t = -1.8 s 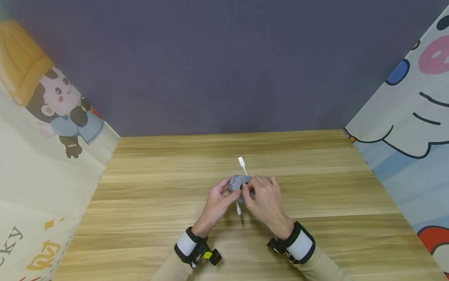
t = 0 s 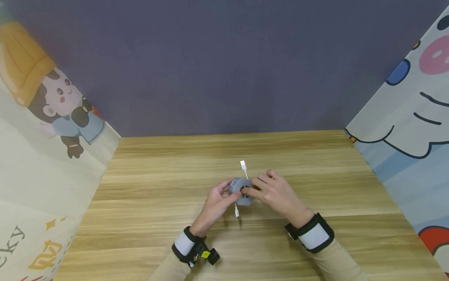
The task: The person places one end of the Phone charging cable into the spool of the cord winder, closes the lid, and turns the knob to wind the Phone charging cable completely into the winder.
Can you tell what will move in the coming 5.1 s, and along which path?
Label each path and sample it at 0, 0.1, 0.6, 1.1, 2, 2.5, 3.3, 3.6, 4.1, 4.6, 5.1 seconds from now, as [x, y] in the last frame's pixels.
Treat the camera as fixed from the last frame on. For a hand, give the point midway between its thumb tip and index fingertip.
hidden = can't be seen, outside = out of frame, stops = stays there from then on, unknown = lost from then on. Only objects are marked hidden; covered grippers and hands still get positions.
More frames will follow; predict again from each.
white phone charging cable: [245, 169] [245, 169] [246, 170] [248, 174] [248, 172] [247, 172] [247, 172] [246, 173] [248, 178] [248, 182] hidden

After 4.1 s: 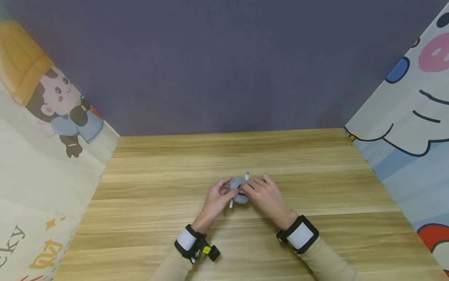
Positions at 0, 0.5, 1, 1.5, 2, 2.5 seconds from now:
white phone charging cable: [247, 176] [247, 180] hidden hidden hidden [254, 193]
left hand: [237, 185] [237, 187] [238, 189] [238, 189] [228, 186] [197, 171]
right hand: [244, 192] [244, 194] [244, 192] [241, 193] [244, 191] [265, 175]

